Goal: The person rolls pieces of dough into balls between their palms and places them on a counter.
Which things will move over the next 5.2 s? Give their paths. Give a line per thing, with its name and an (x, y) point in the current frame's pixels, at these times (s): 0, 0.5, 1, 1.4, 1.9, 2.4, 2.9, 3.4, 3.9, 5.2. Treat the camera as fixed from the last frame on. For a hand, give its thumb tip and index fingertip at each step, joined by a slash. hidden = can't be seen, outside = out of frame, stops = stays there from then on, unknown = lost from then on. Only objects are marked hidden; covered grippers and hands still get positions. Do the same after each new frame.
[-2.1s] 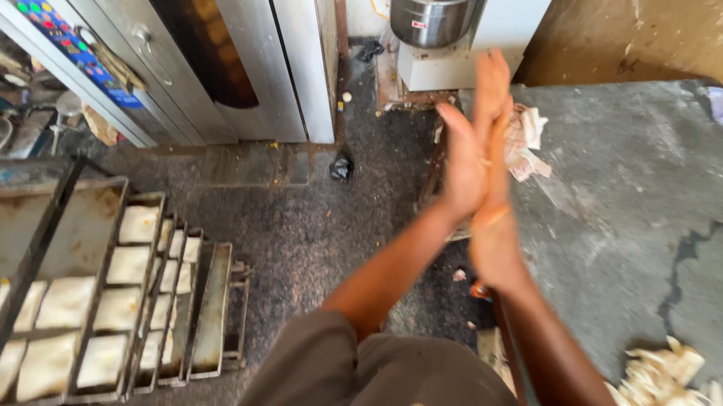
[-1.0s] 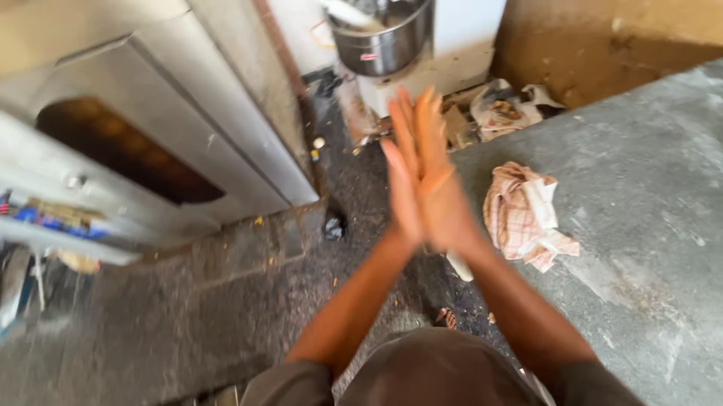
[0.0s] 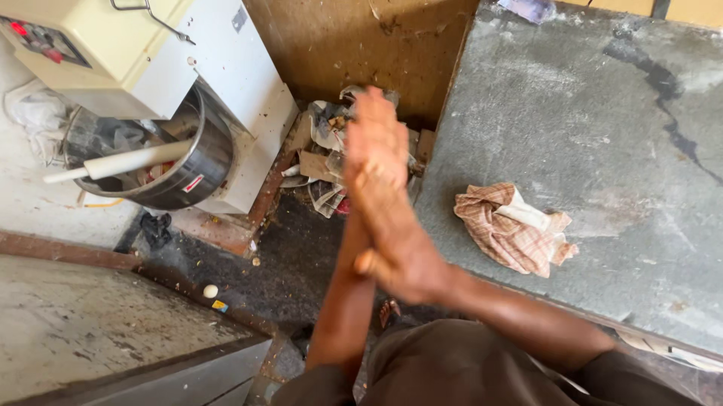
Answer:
first dough ball: hidden hidden hidden hidden hidden hidden hidden hidden (666, 260) outside
tiny dough roll: hidden (339, 188) (351, 195) (359, 199) (366, 203) hidden hidden hidden hidden hidden
left hand: (352, 130)/(368, 95) (275, 108)/(306, 54) (275, 155)/(308, 89) (391, 204)/(432, 151) (308, 162)/(359, 122) (300, 251)/(318, 249) (452, 221)/(450, 219) (641, 277)/(637, 287) (648, 281)/(672, 227) (704, 244)/(678, 208)
right hand: (363, 260)/(363, 171) (317, 288)/(326, 190) (330, 186)/(341, 112) (458, 92)/(448, 36) (361, 245)/(361, 199) (330, 206)/(321, 174) (559, 261)/(547, 253) (670, 319)/(665, 320) (653, 267)/(656, 248) outside

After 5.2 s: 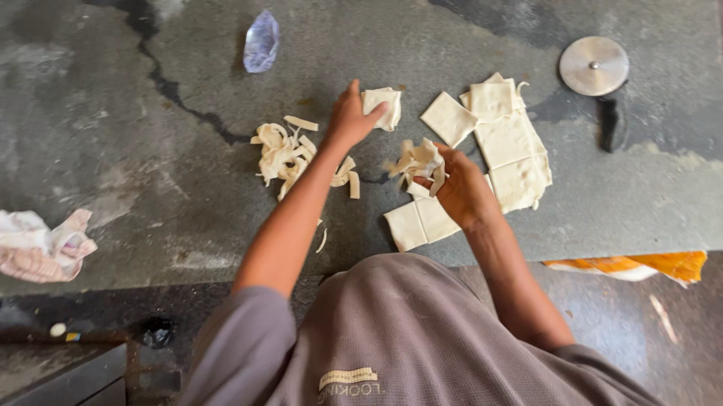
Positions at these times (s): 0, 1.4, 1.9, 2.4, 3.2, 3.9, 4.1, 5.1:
first dough ball: (418, 166) (386, 147) (380, 97) (375, 58) (351, 119) (316, 134) (308, 136) (300, 164)
left hand: (382, 110)/(350, 78) (343, 137)/(350, 132) (306, 136)/(299, 144) (311, 158)/(301, 157) (315, 114)/(358, 92) (283, 108)/(316, 62) (240, 103)/(276, 47) (234, 131)/(275, 69)
right hand: (449, 152)/(428, 146) (412, 97)/(390, 107) (493, 6)/(473, 4) (388, 41)/(395, 52) (369, 93)/(371, 94) (298, 118)/(306, 101) (302, 125)/(304, 110) (284, 156)/(285, 146)

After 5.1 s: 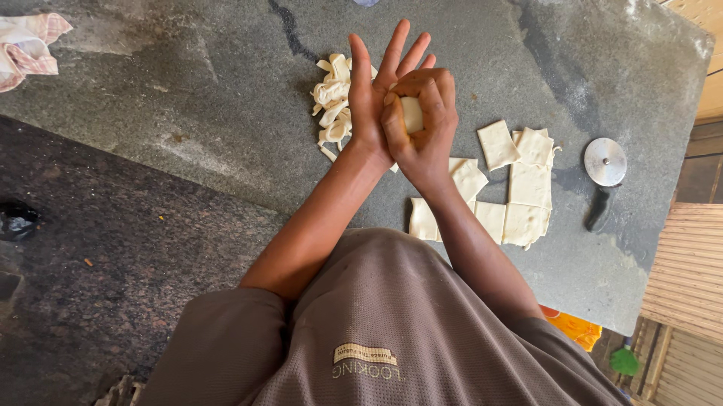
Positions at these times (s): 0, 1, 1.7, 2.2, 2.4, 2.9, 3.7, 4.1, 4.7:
first dough ball: (409, 114) (479, 109) (474, 119) (439, 129) (434, 123) (427, 145) (436, 61) stops
second dough ball: (498, 144) (498, 144) (498, 144) (498, 144) (498, 144) (498, 144) (498, 144) (481, 146) (325, 137)
left hand: (346, 49)/(407, 20) (426, 76)/(435, 32) (408, 60)/(450, 52) (327, 81)/(337, 88) (277, 102)/(277, 108) (426, 157)/(407, 133) (367, 79)/(361, 79) (278, 131)/(272, 131) (289, 113)/(318, 129)
right hand: (391, 99)/(399, 91) (476, 80)/(484, 70) (465, 107)/(475, 89) (417, 146)/(425, 115) (519, 103)/(532, 99) (503, 126)/(520, 151) (406, 161)/(421, 142) (473, 147)/(491, 132) (394, 157)/(406, 133)

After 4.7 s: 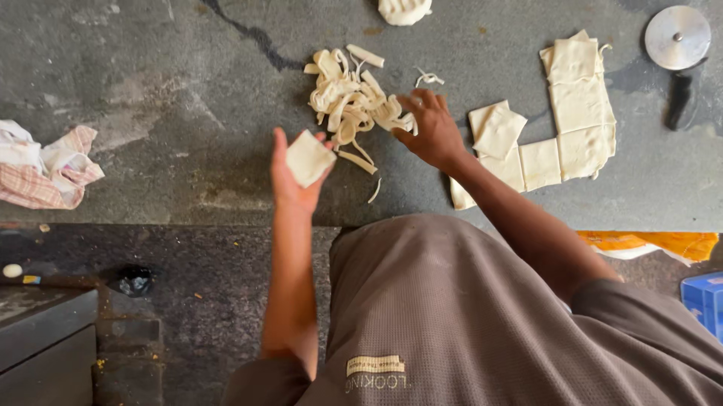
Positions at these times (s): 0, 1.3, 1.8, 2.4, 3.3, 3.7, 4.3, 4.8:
second dough ball: (308, 158) (377, 149) (345, 170) (327, 146) outside (387, 118) (300, 154) (334, 151)
left hand: (274, 133)/(311, 132) (372, 119)/(389, 124) (324, 135)/(352, 134) (316, 124)/(339, 119) (299, 95)/(319, 75) (360, 97)/(385, 93) (309, 152)/(285, 133) (325, 129)/(320, 130)
right hand: (398, 130)/(401, 99) (387, 148)/(389, 88) (356, 177)/(342, 156) (379, 65)/(371, 62) (434, 68)/(438, 64) (392, 63)/(383, 86) (368, 171)/(351, 161) (372, 143)/(367, 133)

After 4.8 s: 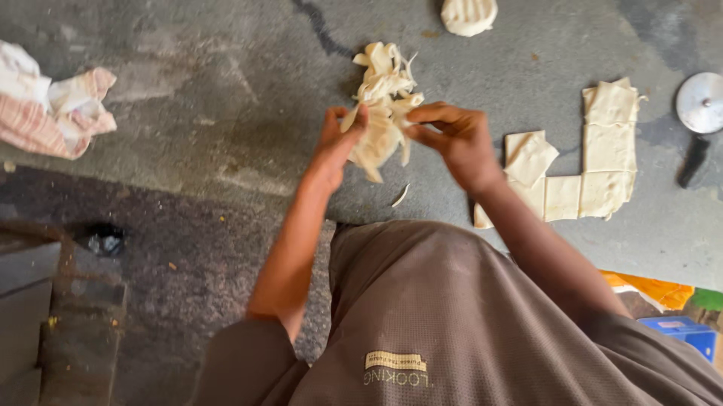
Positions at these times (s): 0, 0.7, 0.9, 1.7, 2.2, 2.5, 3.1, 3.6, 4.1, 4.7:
second dough ball: (376, 138) (413, 99) (412, 79) (429, 114) (454, 103) (480, 104) (437, 162) (469, 162) (522, 98) (506, 107)
left hand: (363, 116)/(355, 117) (388, 68)/(413, 55) (360, 47)/(425, 11) (373, 20)/outside (390, 23)/outside (424, 54)/(440, 35) (350, 119)/(342, 112) (482, 136)/(467, 136) (506, 41)/(485, 71) (473, 28)/(452, 4)
right hand: (412, 137)/(409, 127) (453, 84)/(423, 74) (436, 100)/(447, 57) (433, 116)/(456, 86) (470, 92)/(481, 76) (478, 103)/(483, 92) (451, 119)/(462, 135) (524, 114)/(520, 150) (555, 78)/(541, 64) (545, 81)/(525, 79)

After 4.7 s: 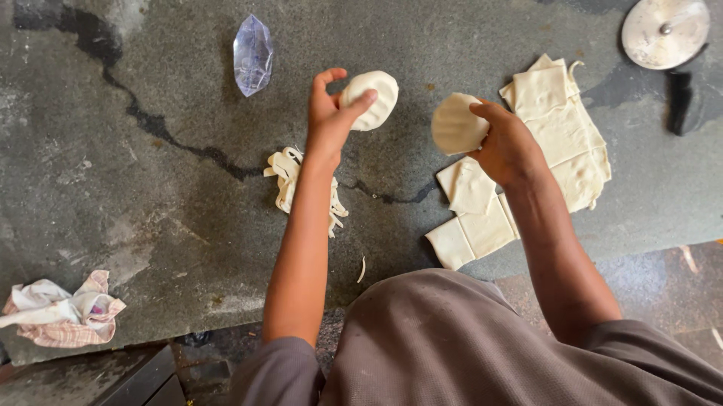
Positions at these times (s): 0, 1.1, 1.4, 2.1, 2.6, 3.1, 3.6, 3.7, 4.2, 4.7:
first dough ball: (369, 99) (260, 237) (307, 219) (352, 247) (370, 263) (360, 181) (350, 97) (348, 79) stops
second dough ball: (460, 123) (417, 89) stops
flat dough square: (472, 188) (472, 188) (472, 188) (472, 188) (472, 188) (472, 188) (493, 190) (494, 190) (477, 187) (475, 226)
left hand: (373, 94)/(345, 72) (232, 225)/(254, 208) (290, 206)/(311, 187) (350, 224)/(352, 202) (387, 251)/(376, 230) unknown
right hand: (478, 103)/(461, 98) (321, 214)/(308, 202) (335, 210)/(330, 198) (383, 223)/(379, 213) (397, 252)/(399, 246) (510, 164)/(508, 156) (502, 178)/(504, 166) (500, 173)/(504, 160) (538, 144)/(528, 147) (494, 182)/(470, 184)

